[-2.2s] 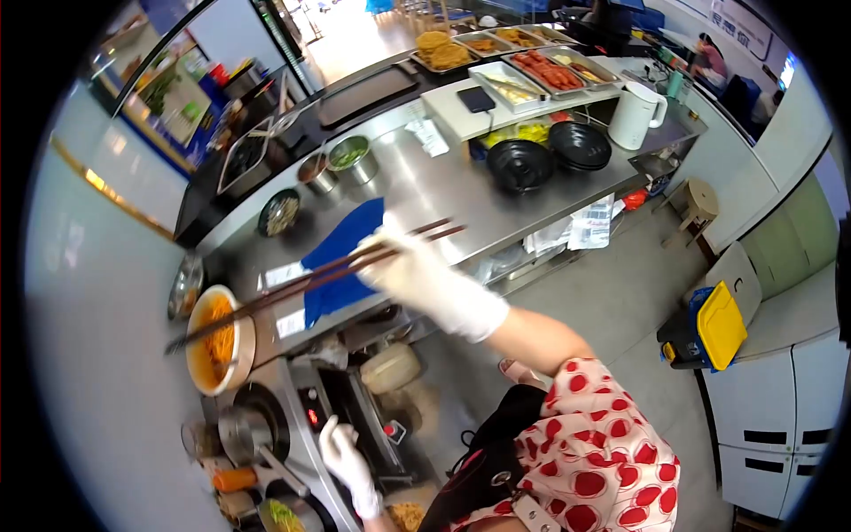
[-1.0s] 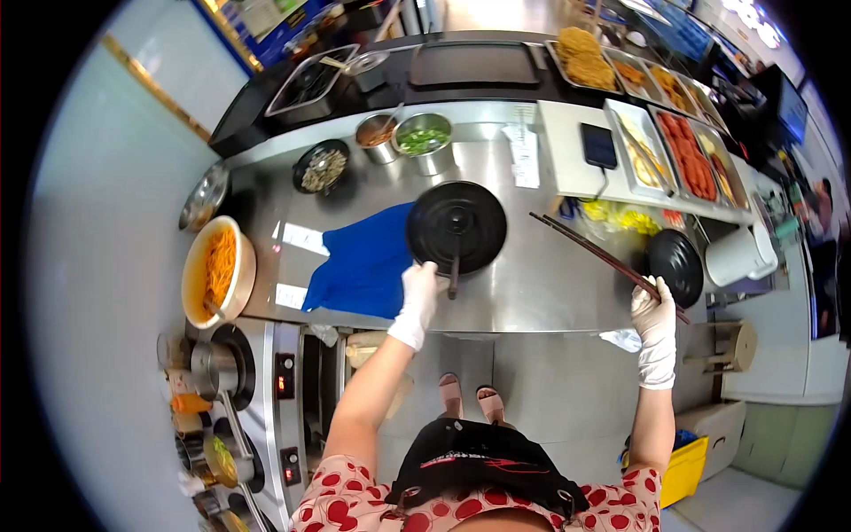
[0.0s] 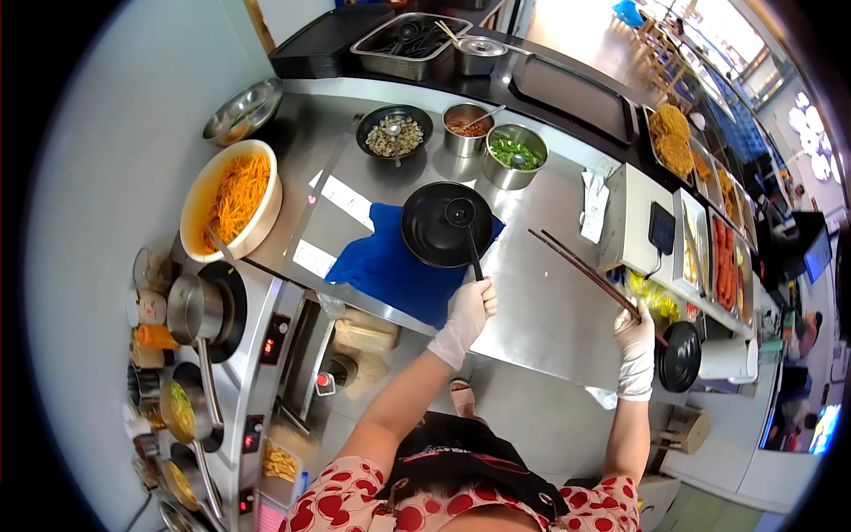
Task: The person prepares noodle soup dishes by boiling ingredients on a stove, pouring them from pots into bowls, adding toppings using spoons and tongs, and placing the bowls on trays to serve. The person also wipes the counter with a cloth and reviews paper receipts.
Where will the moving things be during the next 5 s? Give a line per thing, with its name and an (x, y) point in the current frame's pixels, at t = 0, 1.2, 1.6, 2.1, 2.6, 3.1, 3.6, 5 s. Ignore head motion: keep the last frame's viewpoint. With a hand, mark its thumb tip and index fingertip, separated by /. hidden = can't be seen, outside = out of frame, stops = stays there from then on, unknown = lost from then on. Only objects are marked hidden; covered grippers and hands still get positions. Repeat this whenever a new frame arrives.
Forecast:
long dark wooden chopsticks: (596, 278) (562, 262) (332, 298) (161, 495) (159, 488) (153, 494) (145, 511) (360, 312)
black plastic soup ladle: (468, 237) (498, 265) stops
long-handled steel saucepan: (182, 479) (182, 479) (182, 479) (182, 479) (178, 496) (176, 499) (164, 517) (269, 315)
clump of cooked noodles: hidden hidden (184, 486) (184, 486) (181, 491) (173, 504) (166, 516) (264, 307)
left hand: (489, 271)/(491, 283) (534, 313)/(543, 318) (364, 447)/(374, 446) outside outside/(228, 527) outside outside (309, 474)/(310, 454)
right hand: (642, 301)/(636, 298) (620, 270)/(613, 271) (401, 275)/(382, 273) (163, 498)/(160, 496) (159, 493)/(163, 491) (156, 499)/(156, 498) (148, 521)/(150, 517) (384, 300)/(371, 298)

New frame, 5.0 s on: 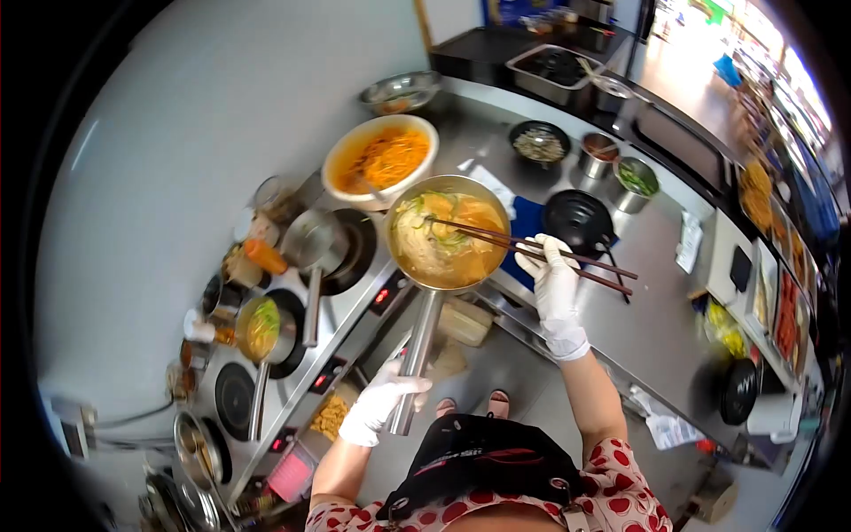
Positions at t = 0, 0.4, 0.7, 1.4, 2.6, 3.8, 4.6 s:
long dark wooden chopsticks: (529, 249) (601, 242) (643, 224) (675, 243) (650, 209) (664, 209) (662, 212)
long-handled steel saucepan: (448, 231) (523, 207) (536, 190) (533, 181) stops
clump of cooked noodles: (428, 234) (505, 195) (554, 172) (584, 202) (587, 225) stops
left hand: (430, 387)/(432, 371) (473, 320)/(476, 310) (496, 281)/(495, 274) (521, 265)/(513, 258) (527, 256)/(520, 247) (535, 254)/(525, 242) (529, 253)/(518, 239)
right hand: (552, 242)/(541, 239) (629, 247)/(619, 241) (671, 235)/(662, 229) (681, 237)/(674, 234) (642, 199)/(638, 194) stops

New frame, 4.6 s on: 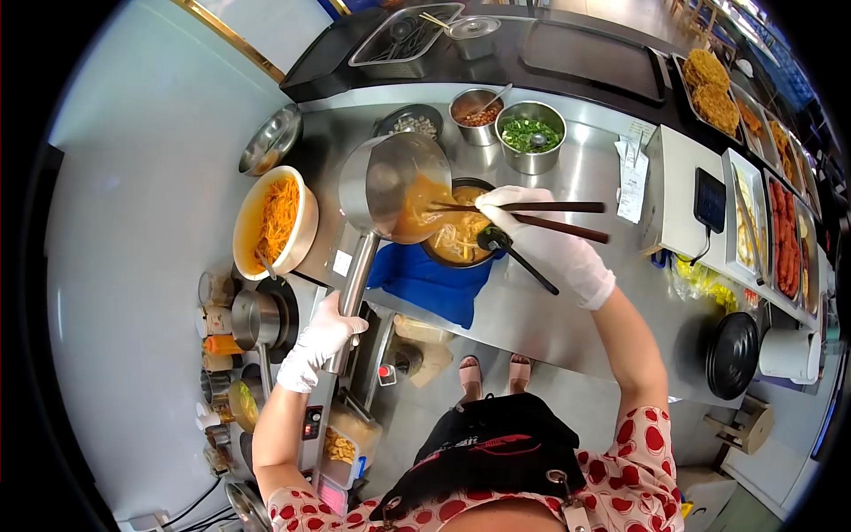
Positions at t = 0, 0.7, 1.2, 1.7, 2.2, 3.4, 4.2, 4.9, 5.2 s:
long dark wooden chopsticks: (519, 213) (545, 206) (512, 214) (507, 206) (528, 215) (554, 208) (506, 249) (461, 288) (507, 257)
long-handled steel saucepan: (399, 188) (401, 187) (401, 187) (403, 187) (403, 187) (296, 293) (212, 470) (256, 470) (254, 467)
left hand: (365, 324)/(358, 306) (366, 327)/(359, 311) (365, 328)/(356, 309) (365, 331)/(356, 311) (366, 331)/(357, 314) (299, 451)/(307, 434) outside/(247, 525) (272, 499)/(277, 502) (296, 457)/(303, 460)
right hand: (488, 210)/(481, 203) (511, 202)/(507, 197) (485, 215)/(481, 208) (483, 208)/(477, 202) (500, 215)/(497, 209) (534, 202)/(538, 197) (466, 210)/(471, 202) (445, 275)/(469, 268) (484, 248)/(500, 244)

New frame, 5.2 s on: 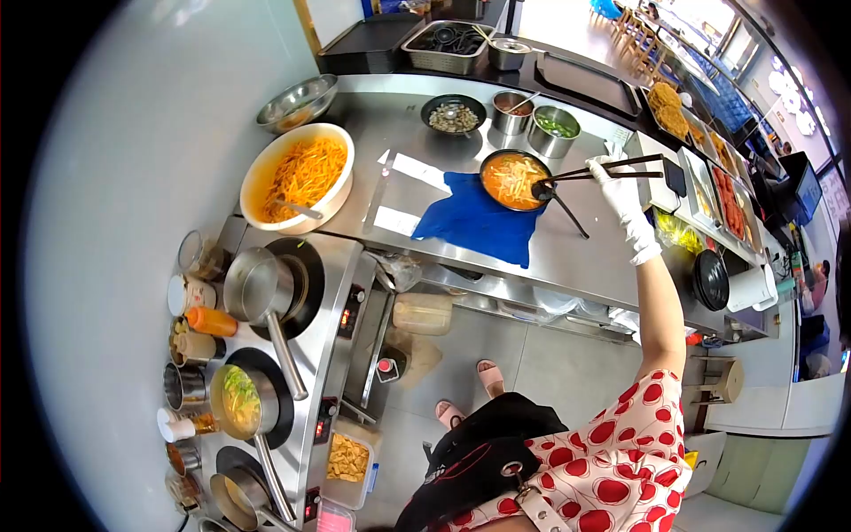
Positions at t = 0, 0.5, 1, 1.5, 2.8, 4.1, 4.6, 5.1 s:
long dark wooden chopsticks: (601, 170) (613, 145) (362, 242) (244, 381) (238, 387) (252, 300) (269, 294) (269, 294)
left hand: (324, 459)/(333, 463) (402, 456)/(407, 461) (408, 489)/(415, 491) (400, 495)/(407, 497) (387, 490)/(395, 491) (278, 449)/(287, 448) (251, 395)/(257, 391) (491, 136)/(491, 132)
right hand: (588, 163)/(593, 165) (596, 140)/(596, 140) (337, 249)/(327, 249) (235, 394)/(234, 393) (228, 396)/(225, 395) (255, 311)/(245, 304) (318, 268)/(299, 254) (557, 141)/(561, 130)

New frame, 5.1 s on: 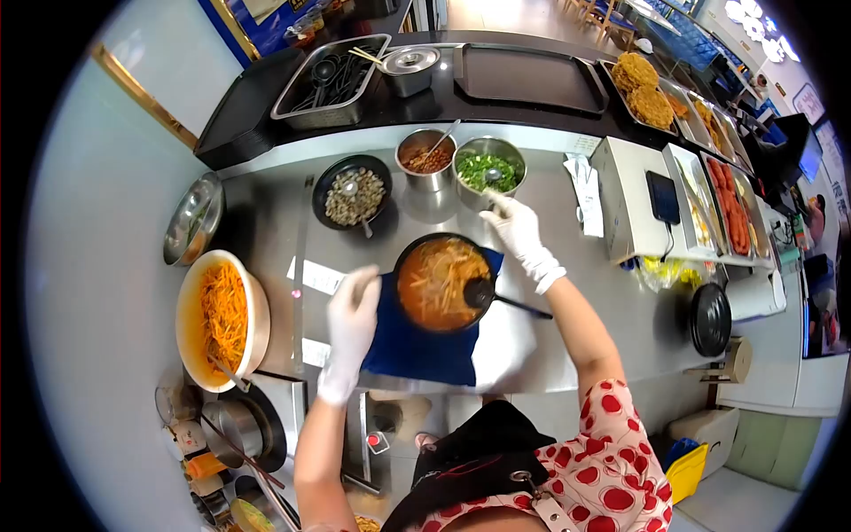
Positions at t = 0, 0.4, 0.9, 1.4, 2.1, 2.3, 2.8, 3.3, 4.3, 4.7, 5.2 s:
steel canister of chopped scallions: (488, 172) (490, 168) (471, 188) (464, 189) stops
small metal spoon: (491, 180) (509, 174) (494, 196) (495, 192) (472, 198) (492, 199) (470, 238) (482, 188) stops
small metal spoon: (441, 140) (441, 140) (441, 140) (441, 140) (441, 140) (441, 140) (441, 140) (441, 140) (434, 159) (448, 161) (443, 180)
left hand: (373, 286)/(373, 274) (465, 180)/(457, 178) (437, 200)/(431, 194) (395, 202)/(391, 196) (378, 213)/(378, 208) (371, 217)/(370, 211) (359, 218)/(360, 212) (399, 181)/(399, 180) (417, 177)/(411, 178) (411, 180)/(406, 182) (367, 196)/(363, 193)
right hand: (489, 214)/(493, 192) (518, 178)/(516, 176) (519, 191)/(508, 197) (537, 189)/(525, 196) (501, 208)/(498, 207) (517, 194)/(508, 202) (522, 250)/(512, 255) (513, 160)/(518, 141) (450, 164)/(446, 161) (464, 150)/(459, 154) (493, 170)/(484, 170)

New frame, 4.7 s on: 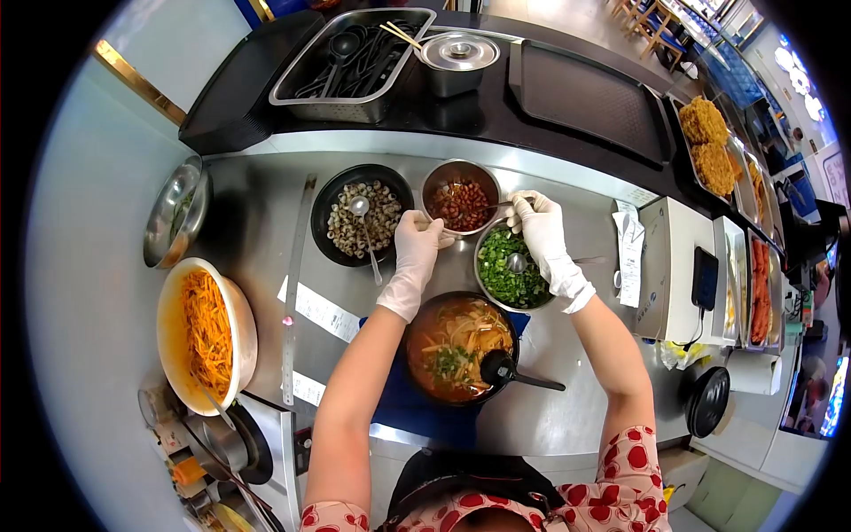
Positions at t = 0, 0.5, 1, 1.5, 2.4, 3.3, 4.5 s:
small metal spoon: (492, 206) (494, 257) (495, 348) (452, 217) stops
small metal spoon: (366, 234) (366, 234) (366, 234) (366, 234) (383, 216) (388, 234) (463, 363)
left hand: (439, 218)/(433, 219) (383, 244)/(376, 233) (338, 278)/(334, 268) (335, 259)/(336, 256) (335, 252)/(341, 245) (335, 250)/(343, 244) (329, 288)/(327, 280)
right hand: (515, 196)/(507, 198) (559, 261)/(546, 255) (534, 354)/(526, 345) (442, 252)/(443, 216) (422, 250)/(408, 233) (418, 221)/(410, 229) (488, 345)/(480, 329)

